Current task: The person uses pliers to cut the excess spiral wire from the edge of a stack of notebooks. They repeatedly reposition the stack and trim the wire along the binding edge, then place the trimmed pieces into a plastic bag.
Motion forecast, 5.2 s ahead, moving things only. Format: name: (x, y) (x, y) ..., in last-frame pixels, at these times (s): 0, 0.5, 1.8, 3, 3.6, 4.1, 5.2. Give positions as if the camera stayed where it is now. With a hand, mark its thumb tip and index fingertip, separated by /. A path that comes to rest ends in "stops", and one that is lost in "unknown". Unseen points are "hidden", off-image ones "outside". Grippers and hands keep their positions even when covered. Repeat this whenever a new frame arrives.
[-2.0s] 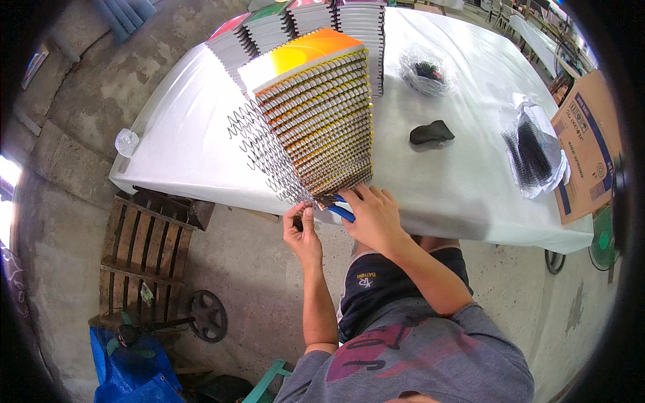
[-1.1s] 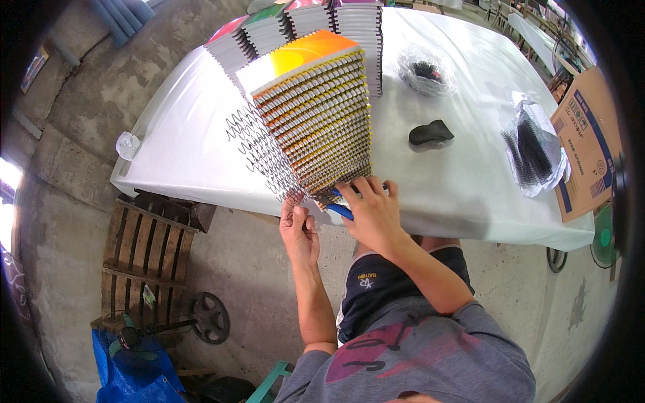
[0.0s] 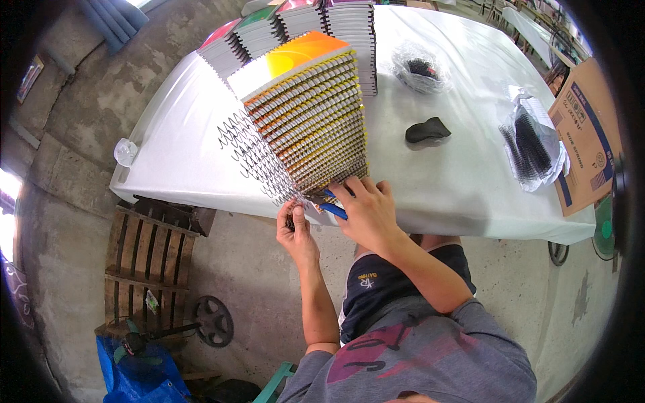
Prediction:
bunch of black wire offcuts: (289, 223) (291, 227) (286, 216) (295, 215) (286, 215) (286, 213) (281, 213)
left hand: (295, 207)/(293, 200) (276, 218)/(282, 210) (286, 203)/(279, 190) (275, 206)/(285, 199) (281, 203)/(285, 194) (284, 201)/(283, 190) (286, 197)/(287, 189)
right hand: (342, 214)/(333, 188) (348, 211)/(338, 184) (342, 207)/(334, 179) (343, 203)/(338, 175) (341, 207)/(332, 181) (343, 202)/(340, 173) (338, 204)/(331, 178)

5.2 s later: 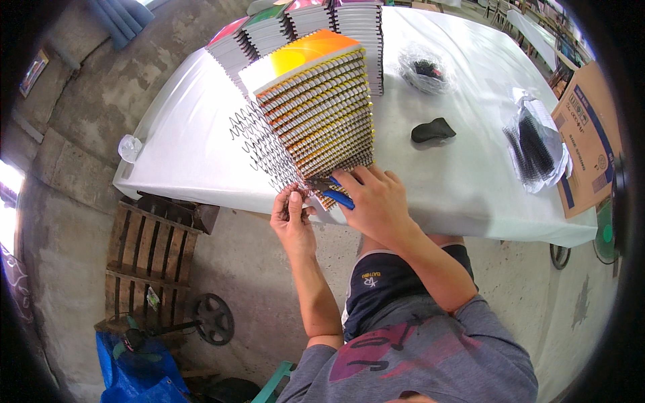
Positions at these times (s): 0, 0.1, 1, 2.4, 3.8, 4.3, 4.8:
blue-handled pliers: (332, 189) (334, 189) (331, 185) hidden hidden hidden (365, 204)
left hand: (292, 193)/(294, 185) (292, 193)/(294, 185) (289, 195)/(288, 184) (401, 38)/(404, 56) (377, 202)/(382, 196) (389, 218)/(397, 220) (289, 201)/(272, 186)
right hand: (344, 201)/(338, 175) (346, 200)/(339, 175) (343, 198)/(336, 168) (428, 215)/(429, 198) (410, 235)/(407, 215) (422, 291)/(408, 264) (374, 222)/(354, 180)

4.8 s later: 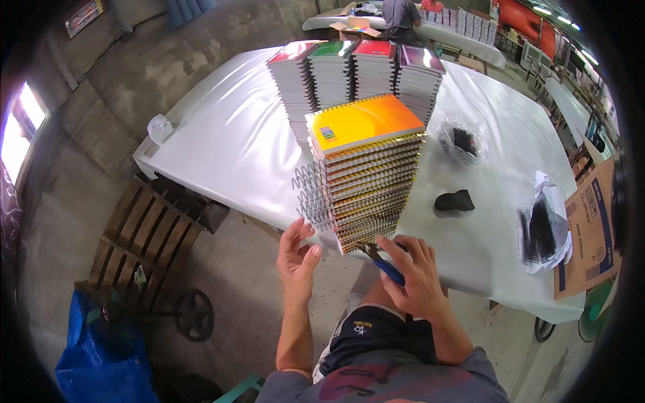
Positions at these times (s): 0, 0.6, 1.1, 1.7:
blue-handled pliers: (384, 262) (363, 243) (360, 242) (358, 235)
left hand: (317, 241)/(304, 223) (323, 220)/(326, 221) (323, 220)/(325, 220) (321, 225)/(320, 220)
right hand: (386, 278)/(381, 241) (369, 257)/(371, 223) (366, 257)/(368, 227) (369, 251)/(370, 220)

